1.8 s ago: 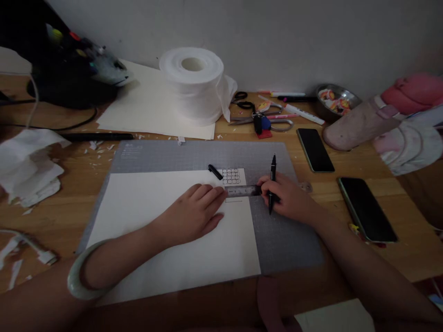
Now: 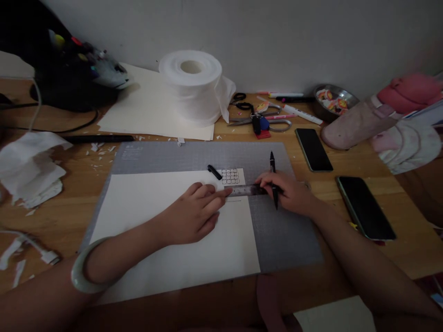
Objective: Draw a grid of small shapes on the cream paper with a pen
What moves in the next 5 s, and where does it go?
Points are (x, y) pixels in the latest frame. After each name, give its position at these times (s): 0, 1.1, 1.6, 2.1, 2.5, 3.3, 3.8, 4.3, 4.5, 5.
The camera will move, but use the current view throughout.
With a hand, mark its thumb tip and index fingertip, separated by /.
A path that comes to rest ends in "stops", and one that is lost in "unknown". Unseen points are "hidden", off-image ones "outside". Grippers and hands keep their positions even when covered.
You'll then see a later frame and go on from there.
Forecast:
black pen: (274, 181) (250, 172) (250, 173) (250, 174) (253, 173) (259, 171) stops
left hand: (216, 213)/(225, 206) (213, 222)/(220, 209) (213, 221)/(220, 210) (214, 221)/(229, 203) (215, 221)/(232, 197) stops
right hand: (265, 189)/(258, 189) (234, 173)/(238, 177) (234, 172)/(237, 177) (233, 173)/(237, 178) (239, 172)/(243, 177) (245, 169)/(250, 176) stops

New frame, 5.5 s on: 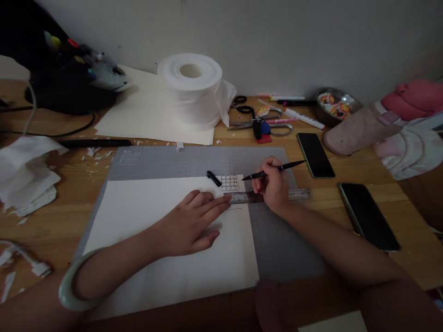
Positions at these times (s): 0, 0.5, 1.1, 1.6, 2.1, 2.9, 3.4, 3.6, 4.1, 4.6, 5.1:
black pen: (273, 171) (265, 187) (261, 190) (268, 189) (256, 185) (263, 186) (262, 191) (263, 191) (281, 186) (274, 197) (273, 197)
steel ruler: (265, 196) (266, 197) (263, 200) (251, 211) (231, 211) (236, 215) stops
left hand: (215, 230)/(230, 207) (214, 222)/(227, 201) (213, 216)/(225, 199) (212, 216)/(229, 206) (226, 222)/(230, 211) (232, 264)/(242, 248) (234, 261)/(236, 260) (235, 273)/(237, 254) (232, 249)/(239, 217) (236, 233)/(231, 190) (235, 231)/(230, 189)
right hand: (261, 162)/(264, 171) (268, 196)/(261, 192) (270, 199)/(257, 196) (246, 207)/(259, 195) (237, 186)/(246, 182) (253, 185)/(249, 180) (251, 192)/(247, 188) (253, 190)/(249, 187) (259, 184)/(266, 189) (252, 197)/(263, 202) (252, 197)/(263, 202)

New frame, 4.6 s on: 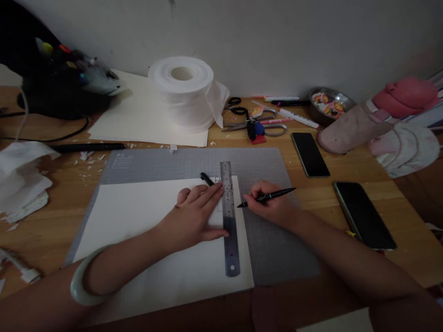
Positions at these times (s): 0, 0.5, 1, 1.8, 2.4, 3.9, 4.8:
black pen: (267, 197) (266, 198) (265, 198) (262, 198) (261, 189) (260, 191) (253, 170)
left hand: (229, 235)/(224, 191) (229, 233)/(224, 190) (229, 233)/(225, 190) (227, 232)/(230, 207) (226, 232)/(229, 208) (226, 231)/(230, 207) (230, 293)/(241, 254)
right hand: (245, 198)/(256, 202) (245, 198)/(256, 202) (244, 199)/(254, 203) (241, 201)/(251, 204) (240, 192)/(250, 194) (241, 197)/(250, 199) (244, 167)/(239, 166)

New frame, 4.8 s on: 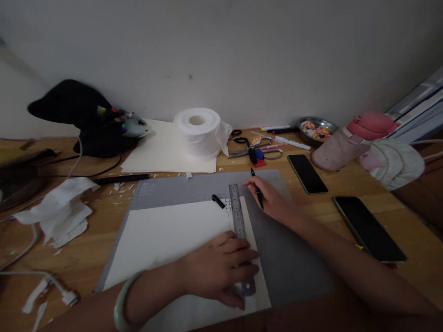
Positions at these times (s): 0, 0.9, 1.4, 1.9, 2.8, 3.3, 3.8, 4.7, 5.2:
black pen: (258, 189) (244, 174) (280, 185) (275, 195) (277, 203) stops
steel ruler: (240, 232) (247, 232) (263, 241) (260, 248) (248, 237) (248, 224) (247, 222) stops
left hand: (248, 308)/(254, 268) (246, 299)/(247, 295) (245, 295)/(247, 287) (212, 203)/(218, 192) (230, 238)/(226, 222) (224, 236)/(226, 229) (224, 228)/(222, 226) stops
right hand: (250, 187)/(245, 186) (244, 176)/(238, 175) (271, 188)/(270, 184) (262, 207)/(270, 198) (269, 220)/(272, 208) (269, 222)/(273, 214) (268, 222)/(273, 213) (267, 219)/(272, 211) (266, 218)/(271, 210)

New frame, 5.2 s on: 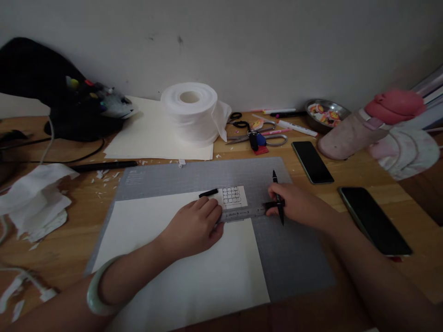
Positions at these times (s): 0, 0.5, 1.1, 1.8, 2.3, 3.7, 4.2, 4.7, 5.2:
black pen: (278, 197) (278, 199) (278, 198) (278, 199) (277, 200) (277, 198) (278, 206) (260, 203) (256, 205)
left hand: (219, 221)/(217, 217) (218, 221)/(217, 217) (218, 220)/(216, 220) (219, 220)/(215, 221) (219, 220)/(215, 221) (225, 227)/(217, 225) (229, 237)/(224, 227) (225, 235)/(229, 222) (225, 236)/(229, 223)
right hand: (267, 211)/(273, 202) (267, 213)/(275, 204) (268, 213)/(274, 204) (268, 213)/(274, 205) (267, 214)/(273, 206) (267, 212)/(270, 203) (256, 204)/(245, 195) (244, 206)/(245, 203) (243, 208)/(240, 207)

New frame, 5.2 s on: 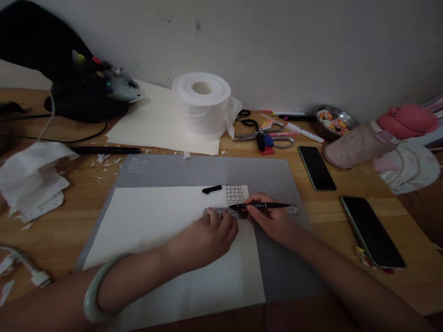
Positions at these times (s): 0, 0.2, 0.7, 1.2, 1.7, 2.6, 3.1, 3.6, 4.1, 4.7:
black pen: (260, 206) (260, 206) (263, 205) (271, 202) (273, 201) (273, 210) (270, 208) (270, 208) (271, 208) (282, 207)
left hand: (226, 233)/(230, 221) (225, 232)/(230, 221) (222, 234)/(233, 220) (223, 235)/(234, 220) (223, 234)/(233, 219) (226, 220)/(225, 212) (223, 220)/(223, 217) (222, 222)/(222, 219) stops
right hand: (247, 208)/(244, 206) (247, 208)/(243, 206) (250, 207)/(247, 208) (256, 203)/(257, 207) (257, 201)/(261, 205) (262, 219)/(261, 216) (264, 220)/(260, 213) (264, 223)/(258, 213) (263, 210)/(261, 208) (268, 195)/(256, 199)

